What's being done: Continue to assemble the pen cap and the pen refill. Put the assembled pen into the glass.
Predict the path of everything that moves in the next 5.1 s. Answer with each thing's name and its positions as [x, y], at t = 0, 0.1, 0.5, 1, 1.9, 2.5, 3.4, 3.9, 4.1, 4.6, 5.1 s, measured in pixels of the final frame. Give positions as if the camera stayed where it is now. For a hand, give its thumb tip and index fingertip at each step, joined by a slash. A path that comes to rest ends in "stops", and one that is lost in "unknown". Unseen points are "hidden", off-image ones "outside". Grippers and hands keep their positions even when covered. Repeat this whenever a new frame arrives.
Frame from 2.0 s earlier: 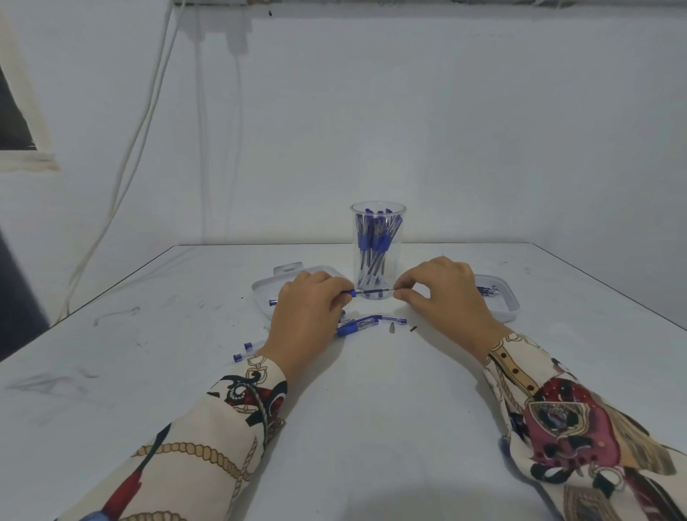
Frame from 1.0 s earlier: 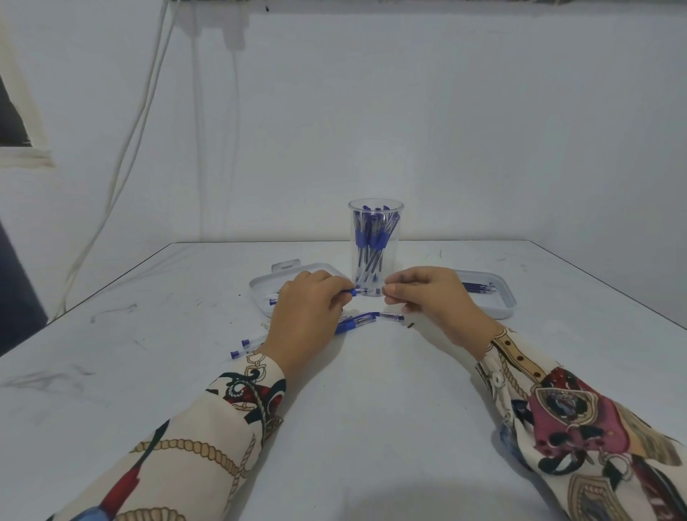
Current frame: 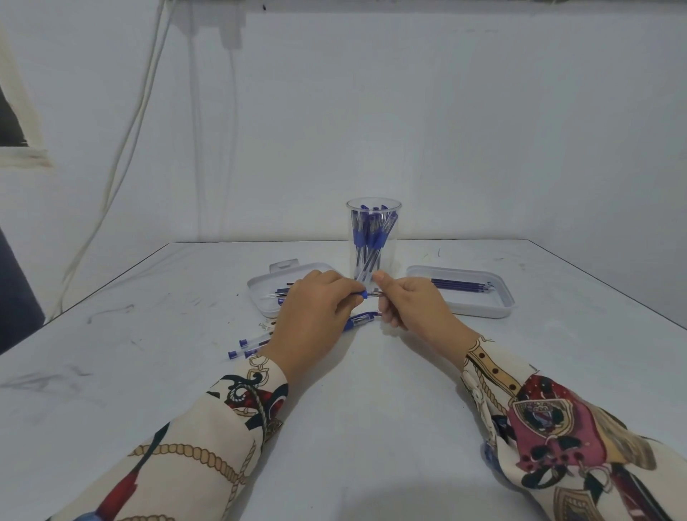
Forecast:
clear pen with blue grip: [362, 294] [362, 295] [361, 293] [361, 295] [348, 294] [351, 298] [363, 303] [362, 291] [358, 261] [403, 183] [375, 230]
clear pen cap with blue clip: [377, 314] [377, 314] [377, 314] [377, 314] [383, 307] [369, 298] [371, 302] [369, 286] [390, 255] [437, 163] hidden
small metal pen tip: [375, 294] [375, 294] [373, 293] [371, 295] [359, 294] hidden hidden hidden hidden hidden hidden
left hand: [357, 295]/[362, 289] [356, 295]/[360, 289] [356, 294]/[360, 290] [357, 295]/[362, 290] [342, 287]/[348, 282] [348, 292]/[354, 287] [368, 299]/[367, 298] [367, 291]/[363, 291] [355, 275]/[339, 237] [384, 233]/[341, 200] [383, 233]/[351, 209]
right hand: [377, 267]/[378, 308] [386, 260]/[374, 304] [375, 281]/[377, 304] [371, 284]/[377, 308] [391, 302]/[385, 303] [377, 294]/[366, 292] [372, 303]/[373, 301] [373, 284]/[373, 283] [396, 251]/[399, 246] [441, 161]/[446, 160] [383, 185]/[385, 208]

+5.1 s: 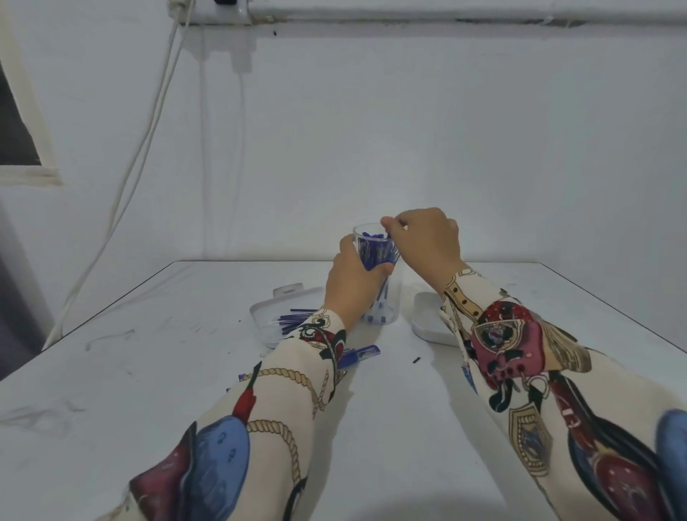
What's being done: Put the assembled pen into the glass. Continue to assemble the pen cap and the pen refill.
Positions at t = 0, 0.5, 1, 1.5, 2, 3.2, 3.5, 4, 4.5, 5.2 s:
clear pen with blue grip: [346, 361] [346, 361] [365, 367] [370, 363] stops
clear pen cap with blue clip: [367, 352] [367, 352] [372, 354] [386, 351] [388, 347] [388, 368] stops
left hand: [390, 262]/[358, 235] [363, 316]/[366, 306] [369, 347]/[366, 339] [382, 341]/[373, 325] [383, 335]/[375, 330] [370, 337]/[375, 329] [376, 341]/[373, 341] [372, 337]/[370, 338] stops
right hand: [390, 213]/[393, 235] [405, 247]/[398, 259] [390, 340]/[383, 329] [390, 343]/[381, 341] [388, 337]/[381, 332] [398, 326]/[399, 342] [384, 342]/[384, 357] [383, 345]/[383, 347] [383, 348]/[384, 340] [387, 343]/[386, 339]

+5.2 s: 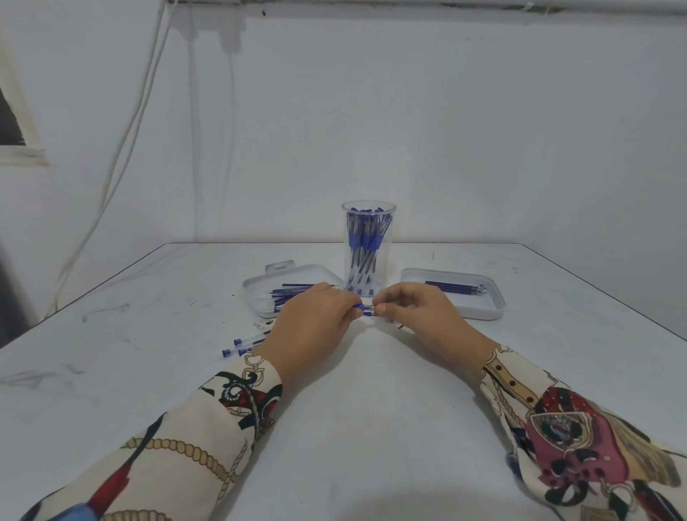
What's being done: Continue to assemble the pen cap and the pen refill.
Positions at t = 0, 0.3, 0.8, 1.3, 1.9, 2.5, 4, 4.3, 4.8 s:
clear pen with blue grip: [361, 307] [356, 304] [351, 302] [356, 304] [337, 297] [309, 280] [336, 283] [340, 291] [339, 292]
small metal pen tip: [374, 308] [379, 303] [381, 314] [383, 324] stops
blue ink refill: hidden [368, 304] [366, 303] [371, 304] [368, 297] [386, 289] hidden hidden hidden
left hand: [360, 301]/[359, 301] [355, 298]/[353, 305] [351, 295]/[352, 297] [352, 302]/[360, 294] [335, 293]/[344, 285] [303, 276]/[311, 273] [323, 292]/[333, 283] [328, 295]/[338, 287] [329, 297]/[338, 288]
right hand: [375, 308]/[373, 303] [383, 307]/[380, 300] [388, 319]/[380, 317] [372, 307]/[369, 288] [394, 296]/[387, 295] [420, 284]/[412, 287] [419, 268]/[408, 266] [458, 290]/[441, 286] [452, 292]/[442, 294]

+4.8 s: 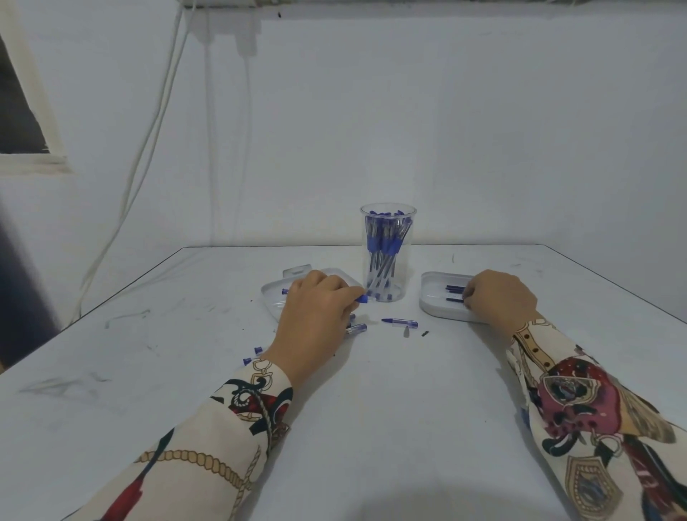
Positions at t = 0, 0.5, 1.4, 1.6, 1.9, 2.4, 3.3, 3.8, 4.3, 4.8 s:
clear pen with blue grip: [361, 299] [358, 294] [363, 295] [363, 297] [366, 304] [359, 300] [366, 305] [367, 304] [372, 306] [377, 304]
small metal pen tip: [407, 332] [407, 332] [407, 332] [407, 332] [407, 332] [407, 332] [406, 330] [401, 302] [389, 305] [391, 304]
blue ink refill: [458, 300] [435, 285] [412, 294] [411, 296] [395, 303] [387, 297] hidden hidden hidden hidden
left hand: [350, 304]/[359, 294] [349, 292]/[357, 286] [353, 299]/[362, 288] [354, 298]/[363, 290] [357, 303]/[368, 295] [350, 301]/[359, 296] [358, 303]/[368, 293] [359, 302]/[368, 293] [363, 305]/[370, 300] [368, 307]/[374, 300]
right hand: [475, 297]/[465, 299] [445, 280]/[438, 286] [422, 288]/[412, 294] [421, 290]/[410, 295] [402, 291]/[393, 291] [414, 299]/[410, 285] [401, 314]/[396, 316] [405, 302]/[404, 299] [393, 303]/[392, 302] [398, 278]/[392, 319]

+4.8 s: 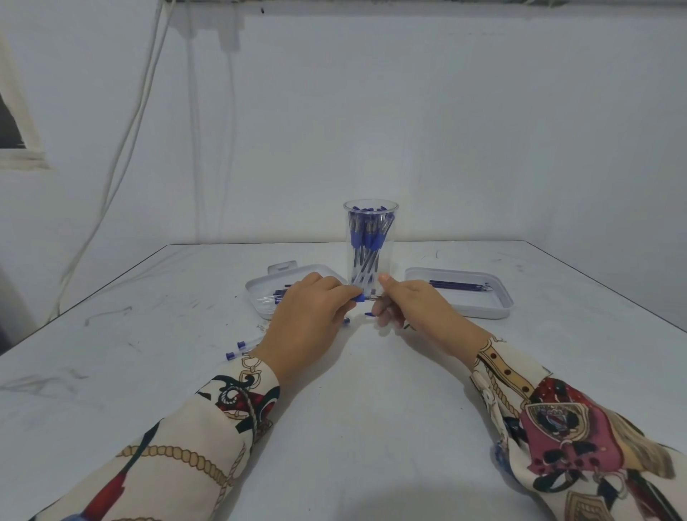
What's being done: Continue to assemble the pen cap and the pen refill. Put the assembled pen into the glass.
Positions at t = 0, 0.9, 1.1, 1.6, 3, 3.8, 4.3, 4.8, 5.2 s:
clear pen with blue grip: [359, 298] [361, 300] [361, 299] [350, 300] [365, 309] [353, 294] [405, 190] [374, 216] hidden
clear pen cap with blue clip: [371, 315] [371, 315] [371, 315] [380, 314] [373, 310] [371, 289] [443, 175] [382, 179] hidden
left hand: [349, 300]/[356, 293] [352, 303]/[360, 292] [351, 303]/[359, 293] [338, 301]/[347, 295] [373, 309]/[371, 307] [358, 297]/[353, 286] [355, 247]/[329, 218] [381, 232]/[355, 214] [374, 231]/[348, 216]
right hand: [379, 272]/[373, 311] [374, 287]/[374, 311] [376, 277]/[373, 313] [390, 309]/[385, 309] [376, 310]/[372, 311] [379, 284]/[376, 283] [457, 179]/[457, 170] [388, 184]/[385, 181] [386, 183]/[383, 204]

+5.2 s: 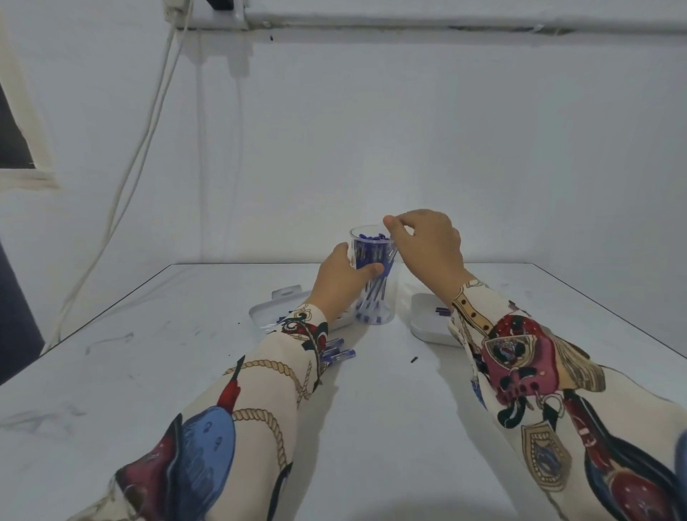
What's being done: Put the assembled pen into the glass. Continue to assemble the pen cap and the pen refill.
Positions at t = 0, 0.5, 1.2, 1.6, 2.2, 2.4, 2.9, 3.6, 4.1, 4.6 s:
clear pen with blue grip: [331, 360] [331, 360] [327, 389] [337, 388] [352, 368] [363, 367] [373, 367] [363, 356] [356, 357] [353, 362]
clear pen cap with blue clip: [346, 354] [346, 354] [357, 364] [360, 365] [370, 347] [372, 345] [380, 343] [378, 337] [384, 347] [384, 349]
left hand: [380, 261]/[354, 244] [342, 319]/[350, 315] [339, 340]/[346, 334] [353, 346]/[354, 339] [368, 348]/[368, 344] [368, 341]/[366, 344] [378, 341]/[374, 346] [366, 334]/[369, 326] [351, 330]/[353, 334] [357, 341]/[357, 340]
right hand: [393, 214]/[389, 233] [366, 343]/[355, 330] [361, 356]/[363, 353] [366, 355]/[359, 354] [377, 344]/[374, 346] [378, 340]/[374, 344] [382, 339]/[376, 341] [384, 339]/[383, 335] [394, 340]/[391, 338] [384, 327]/[379, 332]

